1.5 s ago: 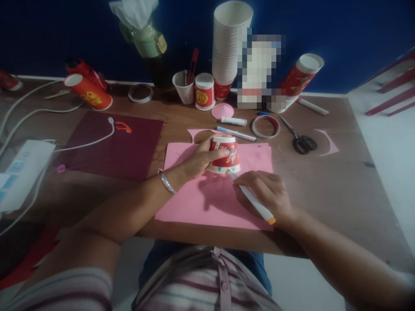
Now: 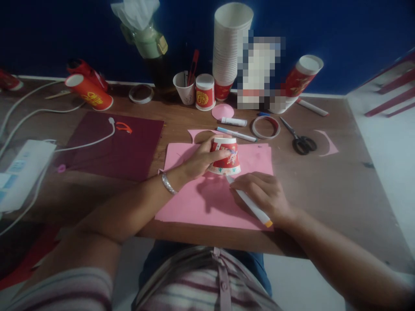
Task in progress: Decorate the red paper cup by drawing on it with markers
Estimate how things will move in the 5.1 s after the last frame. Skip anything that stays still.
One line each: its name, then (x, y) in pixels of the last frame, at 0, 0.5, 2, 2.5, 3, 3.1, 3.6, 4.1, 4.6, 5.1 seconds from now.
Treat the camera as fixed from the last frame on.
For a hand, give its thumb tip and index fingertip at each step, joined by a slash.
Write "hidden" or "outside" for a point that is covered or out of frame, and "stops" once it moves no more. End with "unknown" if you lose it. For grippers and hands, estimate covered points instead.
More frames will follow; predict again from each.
white marker with orange end: (251, 204) (258, 204) (255, 200) (255, 202) (254, 198) (254, 197) (255, 196) (255, 197) (255, 199) (253, 200)
right hand: (236, 187)/(232, 191) (240, 184)/(237, 189) (239, 182)/(234, 186) (237, 182)/(235, 187) (239, 182)/(235, 184) (239, 180)/(234, 183) (240, 180)/(237, 181) (243, 181)/(236, 183) (242, 181)/(237, 186) (239, 183)/(235, 187)

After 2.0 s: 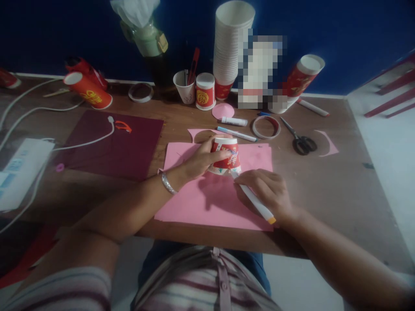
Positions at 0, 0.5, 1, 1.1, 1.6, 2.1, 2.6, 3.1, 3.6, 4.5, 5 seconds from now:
white marker with orange end: (255, 200) (256, 202) (254, 198) (254, 197) (255, 196) (255, 197) (255, 199) (253, 200) (257, 204) (246, 188) (252, 179)
left hand: (231, 153)/(231, 140) (231, 152)/(231, 139) (233, 153)/(232, 140) (233, 153)/(232, 141) (233, 154)/(231, 142) (233, 153)/(231, 140) (232, 153)/(231, 140) (233, 152)/(232, 140) (232, 152)/(231, 139) (232, 152)/(236, 149) (224, 149)/(230, 129)
right hand: (239, 182)/(235, 186) (237, 182)/(236, 187) (240, 182)/(235, 184) (239, 180)/(234, 183) (240, 180)/(237, 181) (243, 181)/(237, 183) (242, 181)/(237, 186) (240, 183)/(236, 187) (240, 185)/(235, 189) (244, 178)/(235, 178) (239, 172)/(240, 169)

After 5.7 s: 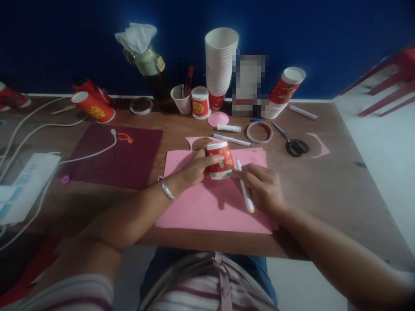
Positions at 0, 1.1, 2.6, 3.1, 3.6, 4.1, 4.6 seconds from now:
red patterned paper cup: (220, 161) (220, 158) (220, 154) (217, 147) (216, 146) (212, 148) (211, 148)
white marker with orange end: (245, 187) (251, 183) (295, 150) (252, 126) (254, 130) (249, 129) (247, 129)
left hand: (226, 157)/(223, 151) (219, 154)/(223, 145) (218, 157)/(226, 139) (216, 149)/(220, 139) (222, 150)/(223, 138) (217, 153)/(217, 140) (215, 153)/(215, 141)
right hand: (236, 176)/(233, 176) (237, 173)/(233, 173) (266, 139)/(270, 147) (239, 119)/(241, 126) (243, 123)/(244, 132) (247, 123)/(246, 130) (243, 123)/(238, 128)

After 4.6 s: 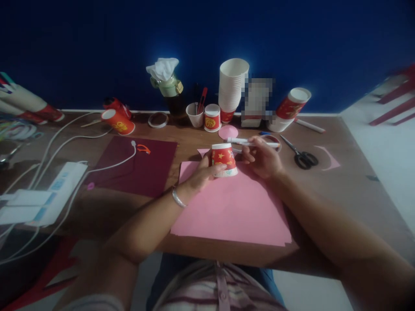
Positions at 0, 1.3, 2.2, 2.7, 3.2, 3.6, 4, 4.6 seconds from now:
red patterned paper cup: (224, 160) (224, 163) (220, 163) (207, 152) (213, 160) (214, 162) (217, 155) (220, 159)
white marker with orange end: (258, 143) (236, 165) (234, 167) (224, 159) (228, 154) (230, 150) (261, 139) (258, 155)
left hand: (228, 165)/(227, 153) (225, 170)/(235, 154) (217, 170)/(230, 153) (201, 157)/(214, 141) (208, 165)/(222, 154) (209, 165)/(223, 151) (215, 160)/(222, 145) (226, 169)/(227, 152)

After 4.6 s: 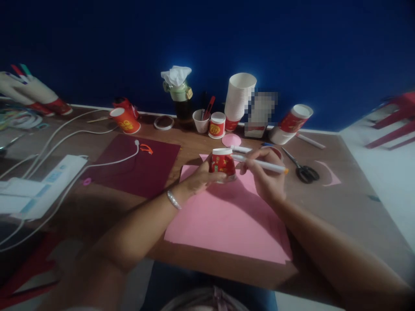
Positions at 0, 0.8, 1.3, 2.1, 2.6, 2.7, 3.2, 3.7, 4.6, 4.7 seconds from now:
white marker with orange end: (261, 164) (254, 180) (251, 182) (256, 178) (259, 172) (259, 172) (260, 171) (260, 172) (244, 193) (244, 191)
right hand: (246, 159)/(251, 162) (235, 172)/(236, 172) (232, 174)/(234, 174) (236, 169)/(238, 171) (240, 164)/(242, 165) (240, 164)/(243, 165) (241, 163)/(243, 165) (241, 165)/(242, 167) (232, 182)/(224, 184) (233, 181)/(225, 181)

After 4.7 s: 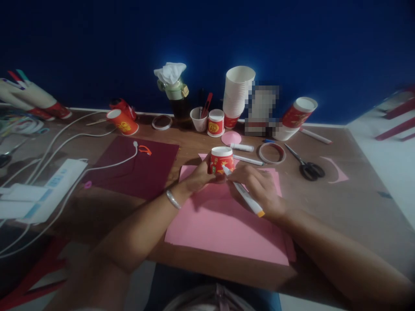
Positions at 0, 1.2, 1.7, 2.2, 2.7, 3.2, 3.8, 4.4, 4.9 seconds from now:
white marker with orange end: (244, 193) (243, 192) (247, 187) (251, 184) (255, 191) (249, 192) (246, 188) (253, 182) (258, 182)
left hand: (227, 177)/(226, 157) (223, 175)/(222, 161) (221, 172)/(224, 158) (220, 171)/(224, 159) (219, 171)/(224, 159) (223, 175)/(225, 155) (225, 178)/(228, 157) (219, 173)/(226, 158) (219, 173)/(226, 161)
right hand: (233, 181)/(224, 183) (230, 181)/(223, 181) (233, 175)/(229, 178) (237, 172)/(234, 173) (237, 176)/(235, 179) (233, 179)/(227, 180) (232, 178)/(225, 178) (235, 171)/(234, 171) (236, 170)/(236, 171)

